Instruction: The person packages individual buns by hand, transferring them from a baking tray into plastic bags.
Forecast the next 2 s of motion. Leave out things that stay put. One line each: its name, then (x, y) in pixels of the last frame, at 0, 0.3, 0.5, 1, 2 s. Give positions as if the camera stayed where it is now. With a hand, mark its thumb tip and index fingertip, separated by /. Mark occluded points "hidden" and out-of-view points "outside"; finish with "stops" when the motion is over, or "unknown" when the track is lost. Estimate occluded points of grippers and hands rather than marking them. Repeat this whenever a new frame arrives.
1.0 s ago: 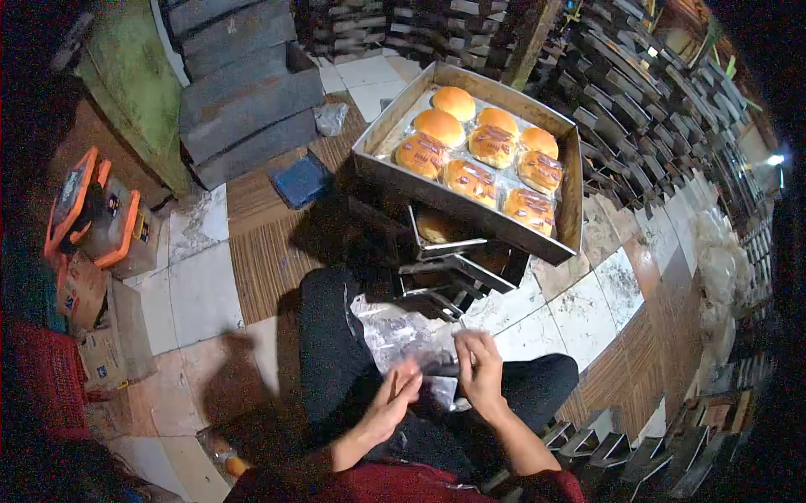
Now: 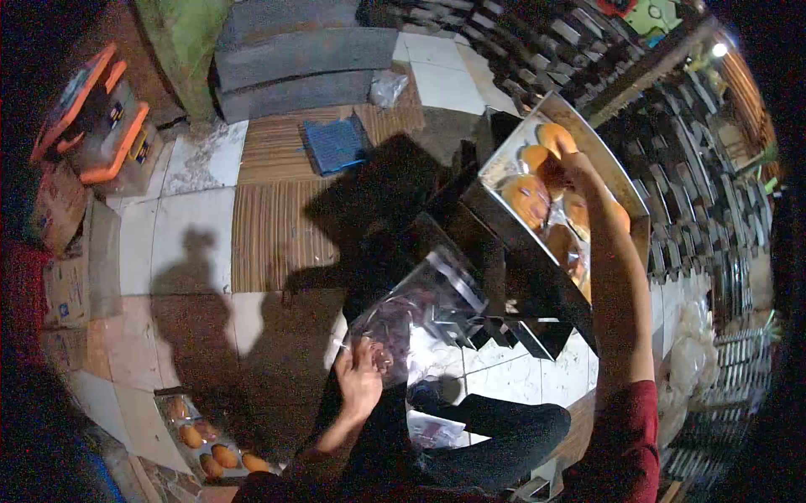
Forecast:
clear plastic bag: (416, 314) (419, 322) (437, 334) (527, 397) (457, 444)
plain golden bun: (539, 161) (541, 151) (591, 239) (549, 417) (452, 424)
left hand: (364, 343)/(370, 343) (368, 341)/(377, 342) (382, 359)/(382, 354) (435, 420)/(428, 399) (414, 401)/(458, 385)
right hand: (558, 150)/(559, 163) (548, 154)/(554, 140) (628, 212)/(593, 203) (586, 428)/(575, 398) outside/(462, 477)

